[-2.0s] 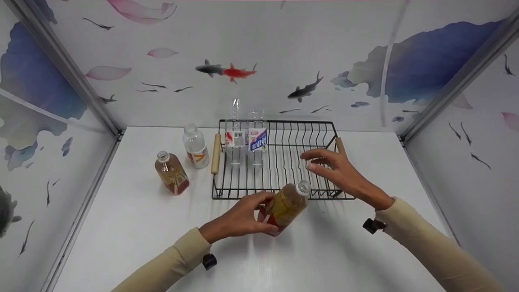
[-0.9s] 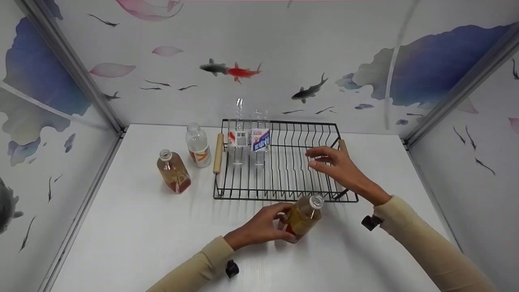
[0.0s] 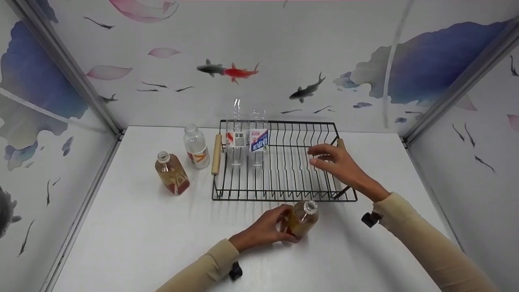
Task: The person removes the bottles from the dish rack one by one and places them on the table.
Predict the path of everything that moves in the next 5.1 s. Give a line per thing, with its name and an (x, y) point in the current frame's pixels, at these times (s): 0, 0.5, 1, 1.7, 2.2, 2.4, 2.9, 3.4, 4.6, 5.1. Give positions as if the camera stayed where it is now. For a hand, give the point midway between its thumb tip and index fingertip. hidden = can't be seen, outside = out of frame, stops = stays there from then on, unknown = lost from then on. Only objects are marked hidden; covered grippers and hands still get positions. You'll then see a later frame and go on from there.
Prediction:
left hand: (302, 226) (305, 225) (305, 224) (290, 222) (277, 222) (272, 221) (262, 220) (251, 211) (229, 183) (228, 181)
right hand: (314, 157) (314, 157) (314, 158) (316, 158) (315, 158) (315, 158) (314, 158) (313, 158) (301, 157) (294, 157)

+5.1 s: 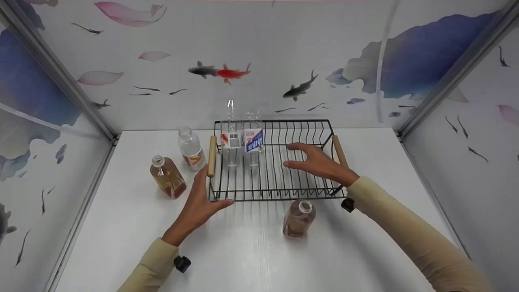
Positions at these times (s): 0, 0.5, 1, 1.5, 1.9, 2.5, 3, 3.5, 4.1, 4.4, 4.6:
clear bottle with blue label: (253, 139) (253, 139) (253, 139) (253, 139) (253, 139) (253, 139) (253, 138) (254, 138) (257, 136) (267, 132) (273, 132)
right hand: (289, 156) (281, 155) (275, 155) (270, 150) (268, 147) (262, 146) (261, 149) (258, 149) (264, 146) (273, 144) (279, 144)

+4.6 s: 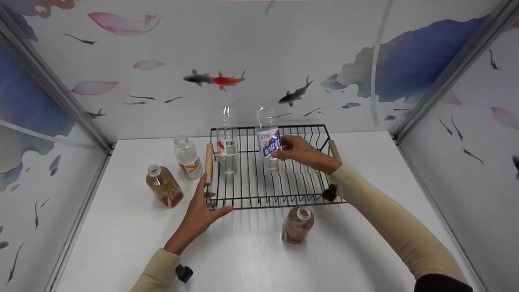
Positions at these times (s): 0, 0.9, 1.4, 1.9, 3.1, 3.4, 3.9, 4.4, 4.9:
clear bottle with blue label: (269, 139) (289, 141) (292, 146) (291, 150) (285, 161) (283, 164) (280, 173) (277, 179) (275, 185)
left hand: (224, 189) (221, 189) (221, 190) (219, 191) (227, 193) (235, 194) (245, 193) (251, 193) (256, 190)
right hand: (275, 150) (298, 152) (301, 155) (303, 160) (302, 170) (302, 171) (299, 176) (296, 180) (295, 183)

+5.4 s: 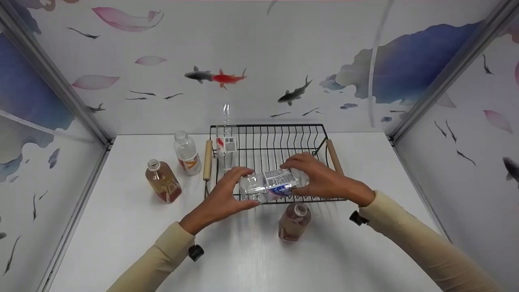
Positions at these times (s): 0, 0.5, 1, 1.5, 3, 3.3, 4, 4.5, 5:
clear bottle with blue label: (272, 184) (271, 187) (269, 188) (267, 189) (257, 217) (255, 221) (261, 224) (260, 223) (253, 220)
left hand: (262, 187) (268, 188) (272, 191) (268, 193) (255, 220) (254, 224) (261, 226) (258, 225) (253, 222)
right hand: (290, 182) (286, 185) (283, 186) (279, 187) (293, 180) (293, 180) (293, 181) (295, 181) (294, 175)

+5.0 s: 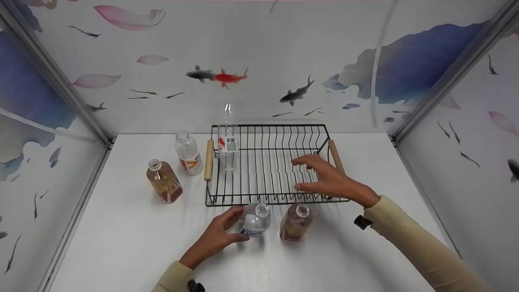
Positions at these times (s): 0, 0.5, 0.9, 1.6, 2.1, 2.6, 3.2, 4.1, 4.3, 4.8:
left hand: (254, 223) (252, 221) (241, 220) (229, 215) (221, 205) (220, 193) (221, 189) stops
right hand: (296, 176) (295, 177) (298, 176) (299, 172) (296, 168) (292, 161) (284, 159) (271, 156) (268, 156) (259, 152)

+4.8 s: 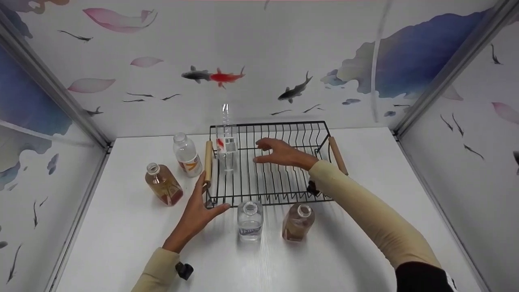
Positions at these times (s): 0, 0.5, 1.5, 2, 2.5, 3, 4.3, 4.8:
tall clear bottle with red and white label: (226, 138) (226, 138) (226, 138) (227, 137) (227, 133) (238, 131) (259, 153) (257, 160)
right hand: (259, 152) (249, 151) (237, 151) (232, 150) (232, 146) (242, 143) (270, 169) (276, 174)

